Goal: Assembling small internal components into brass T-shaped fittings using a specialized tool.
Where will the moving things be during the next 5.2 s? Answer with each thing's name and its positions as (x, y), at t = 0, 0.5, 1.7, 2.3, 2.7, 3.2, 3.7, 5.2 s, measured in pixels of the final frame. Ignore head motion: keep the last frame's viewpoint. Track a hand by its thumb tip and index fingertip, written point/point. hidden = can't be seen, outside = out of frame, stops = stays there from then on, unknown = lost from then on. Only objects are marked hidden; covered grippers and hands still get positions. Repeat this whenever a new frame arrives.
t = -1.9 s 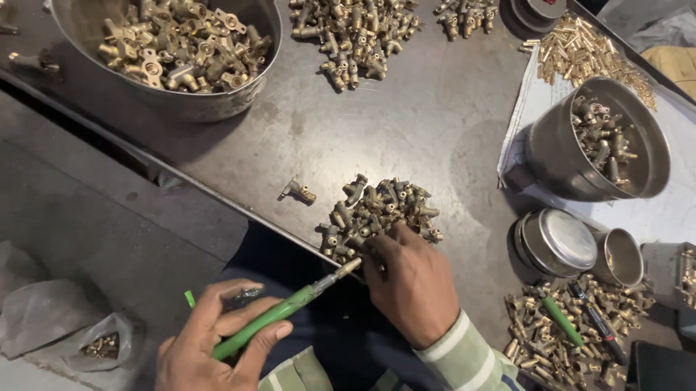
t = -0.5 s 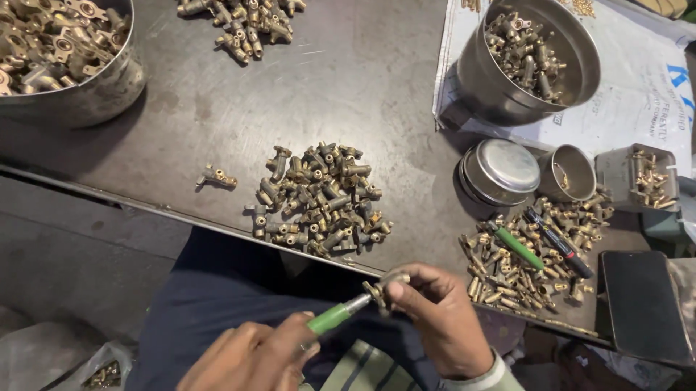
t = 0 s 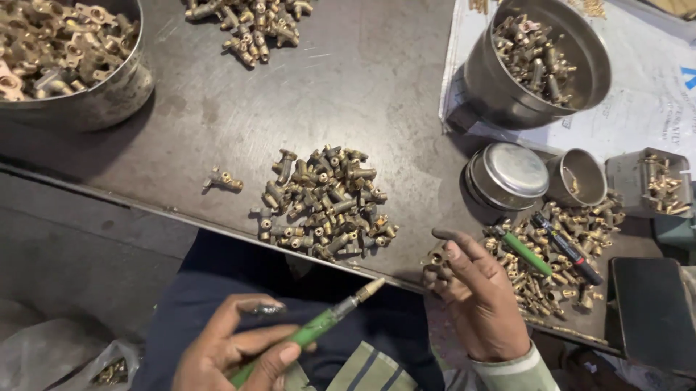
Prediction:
green-handled tool: (308, 332) (296, 337) (321, 364) (332, 362) (324, 362) (179, 280) (225, 321) (349, 312)
brass T-shaped fitting: (437, 264) (419, 289) (403, 349) (391, 333) (397, 331) (264, 222) (240, 199) (240, 199)
small brass plug: (371, 289) (375, 299) (386, 343) (328, 300) (284, 267) (221, 219) (303, 267) (377, 327)
left hand: (292, 347)/(271, 312) (289, 338)/(262, 314) (308, 369)/(287, 342) (314, 364)/(301, 336) (319, 365)/(304, 338) (161, 303)/(146, 289) (224, 332)/(194, 307) (361, 336)/(334, 283)
right hand: (452, 249)/(436, 235) (432, 296)/(415, 264) (421, 331)/(395, 331) (403, 344)/(401, 313) (406, 324)/(404, 317) (252, 236)/(254, 222) (321, 270)/(311, 254) (396, 334)/(386, 325)

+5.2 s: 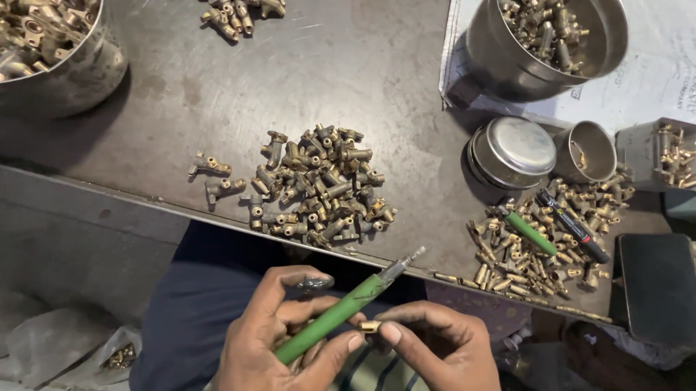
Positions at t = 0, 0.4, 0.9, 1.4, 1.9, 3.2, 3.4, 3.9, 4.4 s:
green-handled tool: (339, 313) (337, 309) (298, 305) (263, 302) (296, 309) (328, 322) (319, 322) (325, 324) (320, 339)
small brass plug: (370, 327) (377, 324) (439, 180) stops
brass T-shaped fitting: (382, 215) (382, 215) (382, 215) (382, 212) (424, 250) (445, 247) (433, 273) (415, 278) (391, 291)
small brass plug: hidden hidden hidden hidden hidden (384, 273) (390, 277) (394, 287) hidden
left hand: (352, 338)/(323, 282) (348, 331)/(322, 277) (304, 312)/(282, 279) (259, 310)/(244, 282) (290, 314)/(271, 277) (320, 326)/(310, 295) (325, 331)/(296, 285) (321, 335)/(303, 302) (322, 346)/(301, 302)
right hand: (391, 332)/(381, 323) (388, 340)/(386, 317) (437, 183)/(446, 171) (388, 213)/(394, 202) (442, 246)/(432, 242) (467, 242)/(451, 220) (455, 262)/(435, 245) (434, 268)/(417, 252) (397, 293)/(383, 265)

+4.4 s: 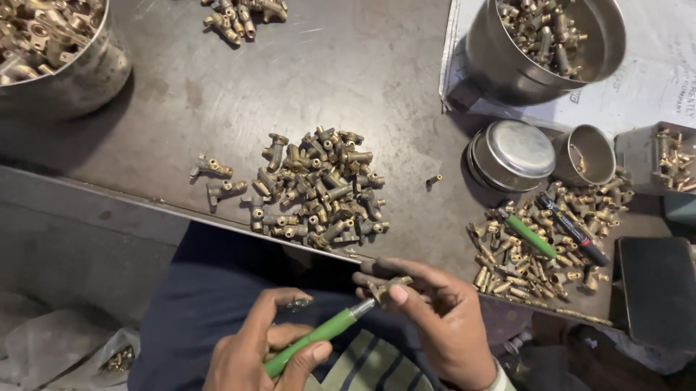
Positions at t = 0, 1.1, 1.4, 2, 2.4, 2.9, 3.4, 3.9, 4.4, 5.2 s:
green-handled tool: (319, 337) (331, 321) (332, 333) (307, 314) (338, 322) (426, 349) (416, 358) (416, 354) (413, 354) (316, 308)
brass T-shaped fitting: (389, 289) (393, 278) (420, 263) (436, 282) hidden hidden hidden hidden hidden (419, 255)
small brass plug: hidden hidden (386, 270) (378, 263) (385, 251) (384, 267) (373, 281) (376, 282) (373, 275) (395, 260)
left hand: (321, 344)/(301, 300) (325, 325)/(325, 288) (321, 324)/(335, 289) (316, 319)/(285, 267) (326, 321)/(322, 266) (329, 339)/(333, 269) (309, 324)/(358, 268) (312, 313)/(362, 258) (336, 324)/(353, 268) (301, 311)/(285, 289)
right hand: (396, 292)/(382, 264) (404, 279)/(397, 253) (420, 276)/(425, 248) (459, 274)/(428, 229) (391, 301)/(372, 286) (416, 321)/(401, 281) (406, 334)/(395, 297) (410, 326)/(392, 293) (408, 327)/(390, 295) (441, 246)/(417, 228)

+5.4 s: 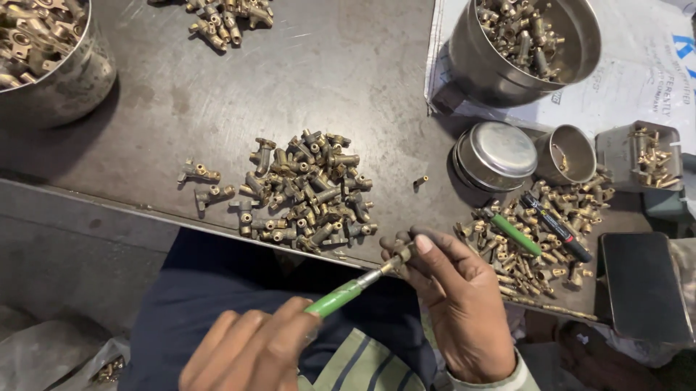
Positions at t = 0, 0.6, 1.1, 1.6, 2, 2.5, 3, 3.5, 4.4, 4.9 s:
green-handled tool: (326, 304) (310, 320) (334, 327) (327, 315) (324, 323) (327, 333) (329, 333) (328, 331) (322, 309) (317, 315)
brass T-shaped fitting: (405, 255) (392, 283) (396, 270) (397, 267) (402, 276) (410, 271) (414, 290) (440, 264) (390, 273) (392, 280)
small brass plug: (390, 265) hidden hidden hidden hidden hidden hidden (403, 283) hidden hidden
left hand: (296, 315)/(299, 303) (280, 321)/(273, 294) (304, 339)/(302, 311) (321, 326)/(317, 289) (313, 329)/(307, 287) (307, 333)/(312, 304) (314, 329)/(306, 285) (305, 336)/(300, 293) (301, 332)/(292, 299) (300, 329)/(286, 304)
right hand: (425, 244)/(412, 236) (412, 288)/(401, 249) (415, 265)/(403, 251) (419, 262)/(407, 249) (432, 276)/(421, 262) (430, 273)/(416, 252) (448, 299)/(428, 281) (448, 274)/(439, 255) (419, 261)/(395, 249) (404, 285)/(393, 274)

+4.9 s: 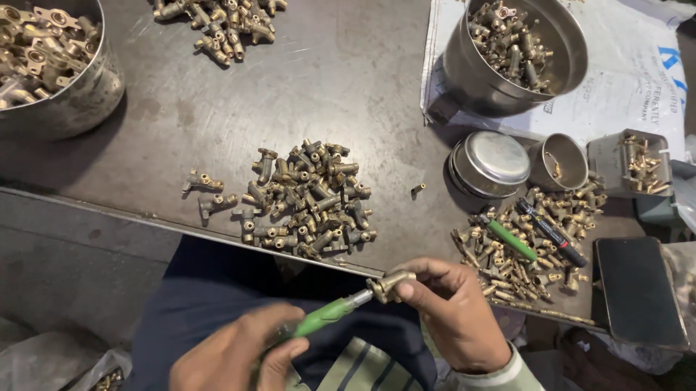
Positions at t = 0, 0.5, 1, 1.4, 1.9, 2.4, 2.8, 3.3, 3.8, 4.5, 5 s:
green-handled tool: (318, 319) (294, 317) (253, 309) (270, 315) (318, 321) (285, 319) (322, 327) (328, 327) (306, 316) (321, 343) (326, 338)
brass T-shaped fitting: (390, 285) (422, 206) (461, 110) (499, 14) stops
brass T-shaped fitting: hidden hidden (366, 241) (378, 252) (383, 278) (339, 274) (374, 280) (422, 255) (407, 266) (373, 292) (388, 280)
left hand: (300, 333)/(287, 309) (280, 321)/(262, 289) (240, 317)/(220, 290) (260, 322)/(243, 291) (295, 328)/(290, 296) (283, 325)/(267, 291) (308, 341)/(300, 308) (310, 344)/(303, 307) (293, 323)/(279, 302) (300, 349)/(294, 318) (305, 347)/(302, 300)
right hand: (402, 290)/(391, 279) (547, 160)/(517, 158) (368, 247)/(368, 227) (381, 259)/(378, 239) (397, 284)/(386, 272) (407, 261)/(401, 230) (392, 284)/(382, 260) (428, 259)/(422, 242) (435, 248)/(423, 247) (389, 292)/(387, 272) (384, 277)/(381, 256)

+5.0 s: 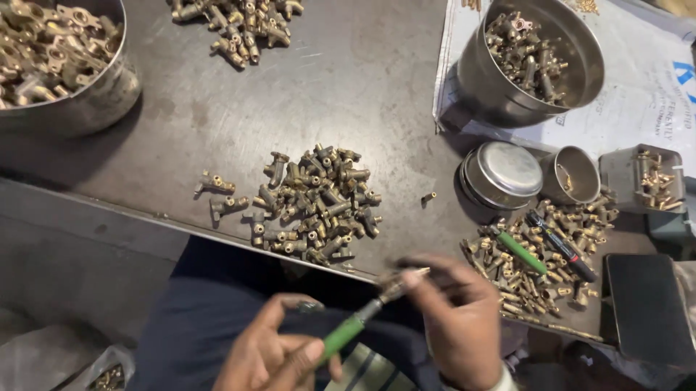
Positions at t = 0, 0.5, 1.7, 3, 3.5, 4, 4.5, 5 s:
green-handled tool: (338, 338) (373, 334) (421, 355) (338, 309) (341, 327) (355, 327) (340, 323) (345, 327)
brass T-shaped fitting: (402, 282) hidden hidden (409, 279) (410, 286) (412, 279) (417, 277) (423, 282)
small brass plug: hidden (402, 248) (380, 284) hidden hidden hidden hidden hidden
left hand: (318, 345)/(314, 298) (356, 343)/(342, 277) (353, 349)/(369, 285) (320, 328)/(315, 291) (320, 334)/(315, 299) (334, 330)/(333, 304) (335, 327)/(322, 287) (325, 338)/(315, 306)
right hand: (399, 279)/(396, 259) (385, 313)/(367, 291) (419, 335)/(397, 300) (425, 273)/(419, 254) (421, 285)/(412, 271) (430, 274)/(419, 260) (429, 278)/(417, 256) (432, 283)/(421, 268)

